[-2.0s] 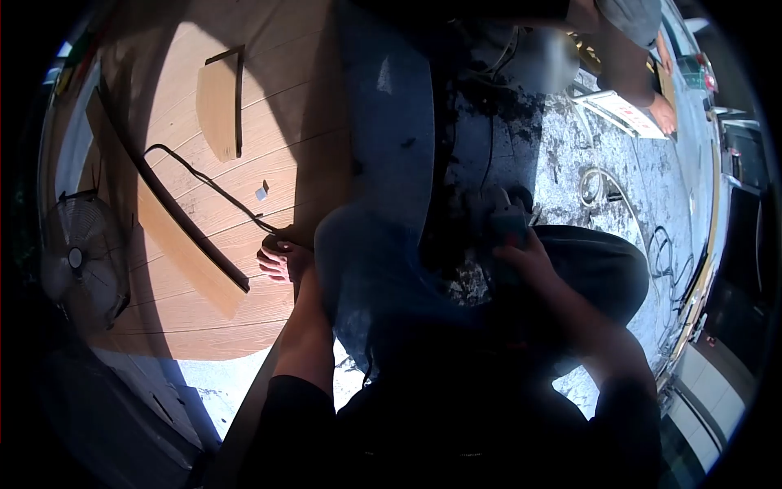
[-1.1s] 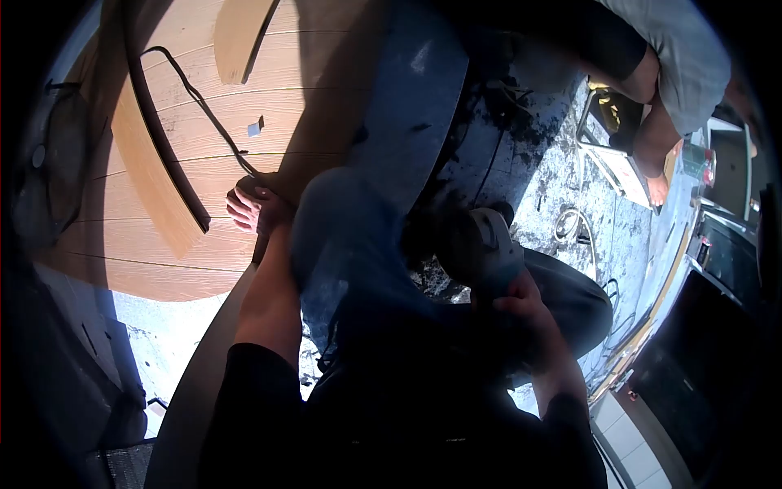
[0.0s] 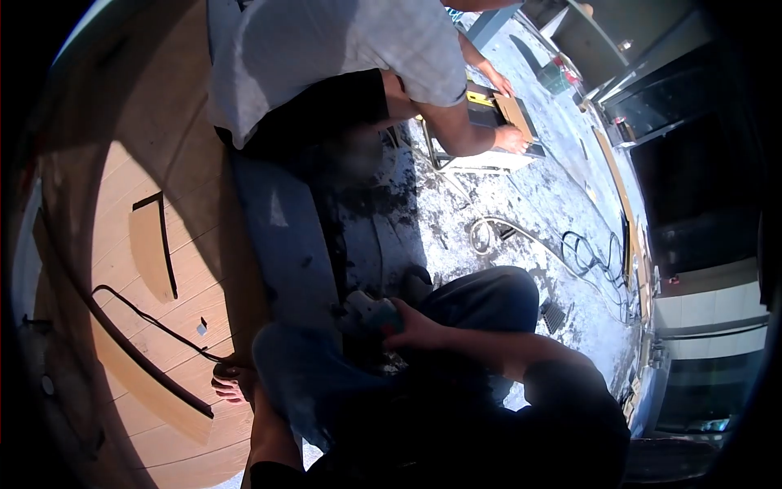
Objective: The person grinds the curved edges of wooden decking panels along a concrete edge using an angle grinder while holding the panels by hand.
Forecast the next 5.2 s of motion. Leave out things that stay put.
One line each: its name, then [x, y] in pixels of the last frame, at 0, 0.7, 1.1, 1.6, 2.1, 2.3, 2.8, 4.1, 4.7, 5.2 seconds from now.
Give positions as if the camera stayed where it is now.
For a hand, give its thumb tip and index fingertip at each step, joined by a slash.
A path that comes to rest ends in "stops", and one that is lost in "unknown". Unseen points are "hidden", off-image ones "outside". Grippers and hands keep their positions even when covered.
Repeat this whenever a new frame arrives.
green and black angle grinder: [384, 319] [390, 320] [394, 323] [395, 315] [393, 312] [395, 311] [392, 307] [396, 310] stops
right hand: [385, 343]/[384, 298] [388, 343]/[385, 300] [393, 337]/[387, 301] stops

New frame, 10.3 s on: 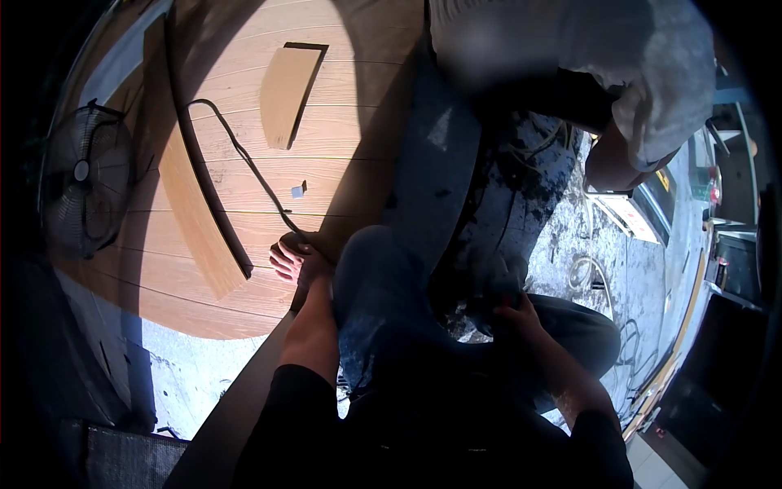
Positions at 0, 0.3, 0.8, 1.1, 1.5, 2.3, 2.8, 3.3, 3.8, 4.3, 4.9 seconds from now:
green and black angle grinder: [506, 293] [505, 293] [504, 293] [504, 291] [510, 295] [513, 266] [470, 251] [446, 283] [462, 262] stops
left hand: [299, 246]/[279, 242] [299, 245]/[278, 242] [300, 245]/[278, 242] [299, 245]/[278, 242] [301, 243]/[278, 242] [304, 245]/[280, 245] [377, 359]/[376, 353] [381, 272]/[362, 261] [384, 276]/[371, 271] [362, 261]/[356, 261] [398, 278]/[393, 278]
right hand: [494, 310]/[502, 287] [494, 311]/[501, 288] [495, 309]/[501, 286] [497, 308]/[502, 285] [502, 308]/[506, 291] [521, 265]/[499, 248] [466, 233]/[445, 241] [438, 265]/[412, 280] [456, 242]/[436, 258] stops

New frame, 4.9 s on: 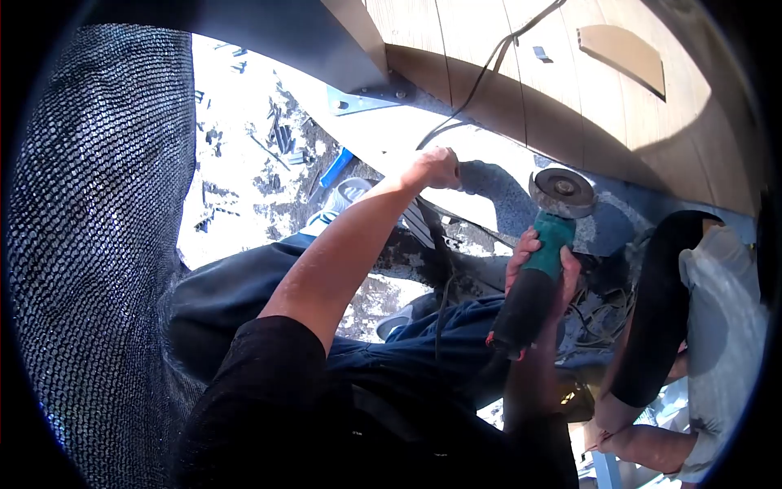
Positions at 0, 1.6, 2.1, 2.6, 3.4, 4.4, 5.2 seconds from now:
green and black angle grinder: [544, 262] [525, 204] [533, 199] [553, 248] [453, 369] [450, 410] [456, 402]
black mesh shade net: [104, 220] [68, 411] [74, 416] [59, 344] hidden hidden hidden
right hand: [571, 249]/[535, 231] [555, 190]/[524, 166] [565, 184]/[535, 165] [578, 239]/[549, 218] [487, 378]/[477, 345] [471, 420]/[471, 389] [478, 415]/[478, 379]

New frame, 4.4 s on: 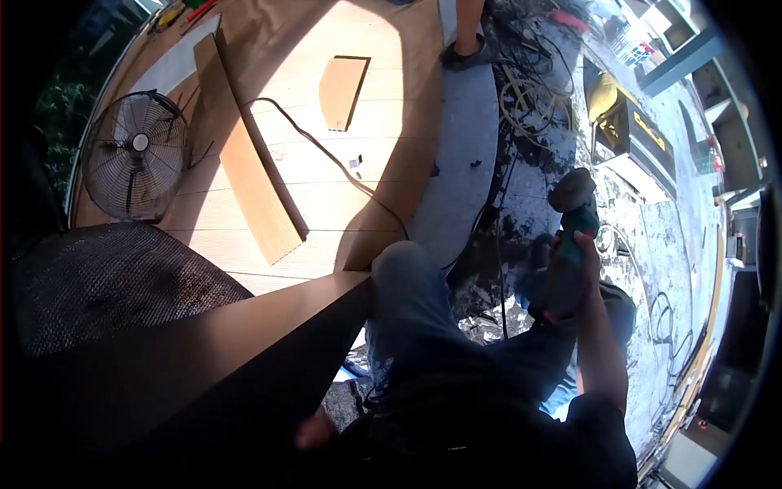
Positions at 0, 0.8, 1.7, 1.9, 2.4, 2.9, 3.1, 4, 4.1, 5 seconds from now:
green and black angle grinder: [572, 248] [558, 245] [577, 246] [587, 239] [584, 246] [583, 205] [515, 148] [466, 117] stops
right hand: [576, 233]/[560, 233] [564, 230]/[547, 230] [603, 224]/[566, 218] [609, 225]/[574, 217] [605, 226]/[571, 225] [596, 171]/[565, 184] [520, 122]/[501, 143] [459, 100]/[457, 117] stops

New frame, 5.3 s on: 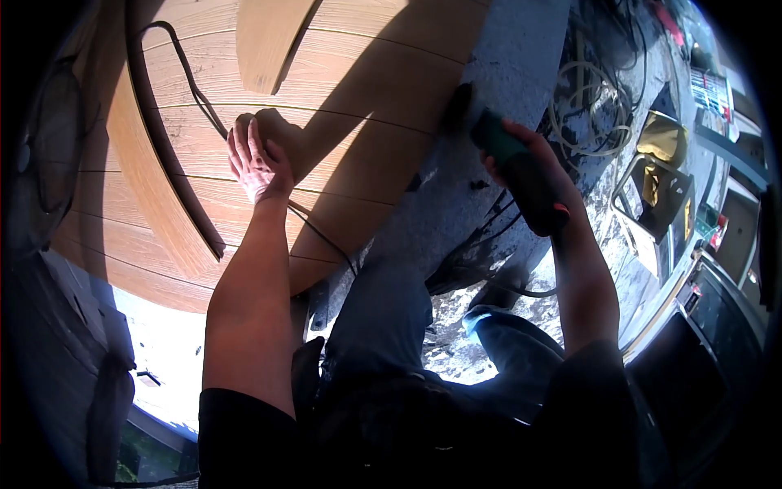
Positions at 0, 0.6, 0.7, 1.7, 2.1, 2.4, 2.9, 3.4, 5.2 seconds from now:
green and black angle grinder: [506, 154] [497, 170] [497, 171] [485, 190] [482, 195] [489, 178] [487, 191] [480, 197] [459, 223]
right hand: [506, 120]/[490, 139] [494, 132]/[477, 155] [494, 135]/[476, 158] [483, 154]/[466, 177] [479, 161]/[463, 183] [489, 142]/[472, 164] [484, 153]/[469, 175] [476, 161]/[462, 182] [459, 189]/[447, 208]

